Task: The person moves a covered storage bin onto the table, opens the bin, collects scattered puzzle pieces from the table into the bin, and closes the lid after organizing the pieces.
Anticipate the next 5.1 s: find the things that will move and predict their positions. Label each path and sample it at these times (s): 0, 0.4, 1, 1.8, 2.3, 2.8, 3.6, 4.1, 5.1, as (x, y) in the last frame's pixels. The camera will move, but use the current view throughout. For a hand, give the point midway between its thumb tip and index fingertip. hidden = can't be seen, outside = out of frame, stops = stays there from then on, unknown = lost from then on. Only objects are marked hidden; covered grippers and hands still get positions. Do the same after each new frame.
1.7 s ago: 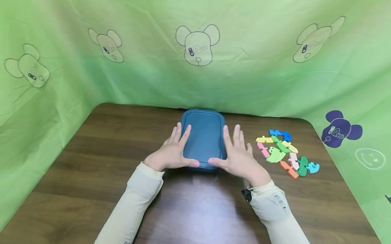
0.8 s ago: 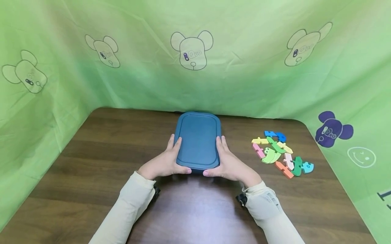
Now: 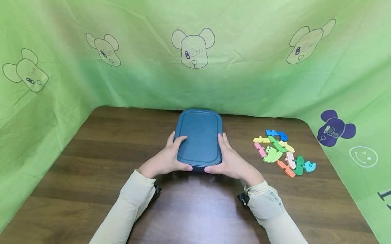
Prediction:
blue bin lid: (199, 137) (199, 134) (199, 127) (179, 125) (159, 127) (136, 128) (125, 137) (122, 139) (122, 140)
left hand: (200, 151) (198, 147) (196, 140) (173, 139) (152, 143) (130, 145) (119, 148) (118, 147) (119, 151)
right hand: (222, 150) (221, 147) (218, 143) (205, 140) (184, 141) (162, 142) (145, 146) (142, 146) (141, 151)

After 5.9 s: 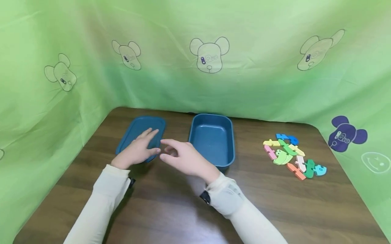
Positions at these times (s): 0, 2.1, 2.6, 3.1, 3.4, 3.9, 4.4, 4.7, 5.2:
turquoise puzzle piece: (320, 170) hidden hidden hidden (319, 157) (297, 142) (270, 133) (254, 129) (239, 125)
left hand: (170, 139) (209, 150) stops

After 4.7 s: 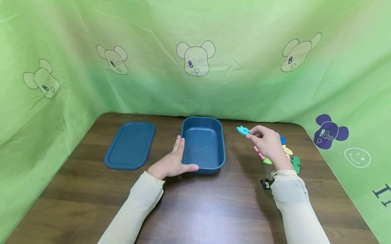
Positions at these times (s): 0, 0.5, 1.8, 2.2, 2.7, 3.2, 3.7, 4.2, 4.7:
turquoise puzzle piece: (243, 130) (229, 127) (201, 118) (200, 117) (198, 118) (196, 120) (195, 136) stops
right hand: (259, 135) (244, 131) (215, 120) (215, 119) (213, 121) (211, 121) (210, 123) (222, 119) (252, 123)

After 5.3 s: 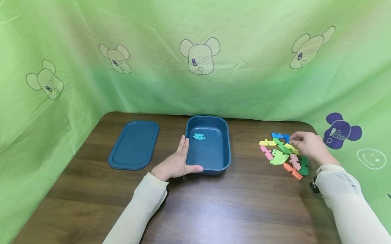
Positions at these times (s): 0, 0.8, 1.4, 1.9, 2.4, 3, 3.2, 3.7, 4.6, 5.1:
pale yellow puzzle piece: (292, 148) (298, 149) (298, 148) (291, 143) (276, 138) (262, 134) (257, 132) (243, 131) (222, 125) (219, 126)
right hand: (299, 141) (313, 152) (315, 152) (306, 145) (291, 141) (278, 138) (273, 137) (260, 134) (238, 129) (235, 129)

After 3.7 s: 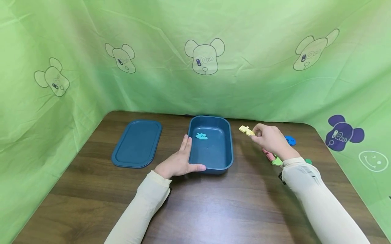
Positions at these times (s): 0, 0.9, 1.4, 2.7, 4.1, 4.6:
pale yellow puzzle piece: (246, 131) (225, 125) (223, 126) (222, 125) (223, 124) (213, 134)
right hand: (262, 135) (241, 129) stops

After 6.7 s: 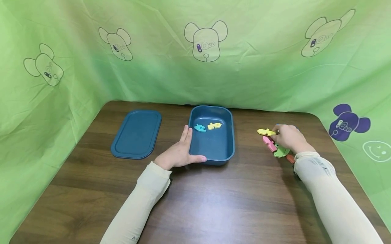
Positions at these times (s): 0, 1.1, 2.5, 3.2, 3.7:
yellow puzzle piece: (266, 132) (245, 123) (222, 125) stops
right hand: (282, 134) (261, 124) (237, 126) (234, 125) (233, 124)

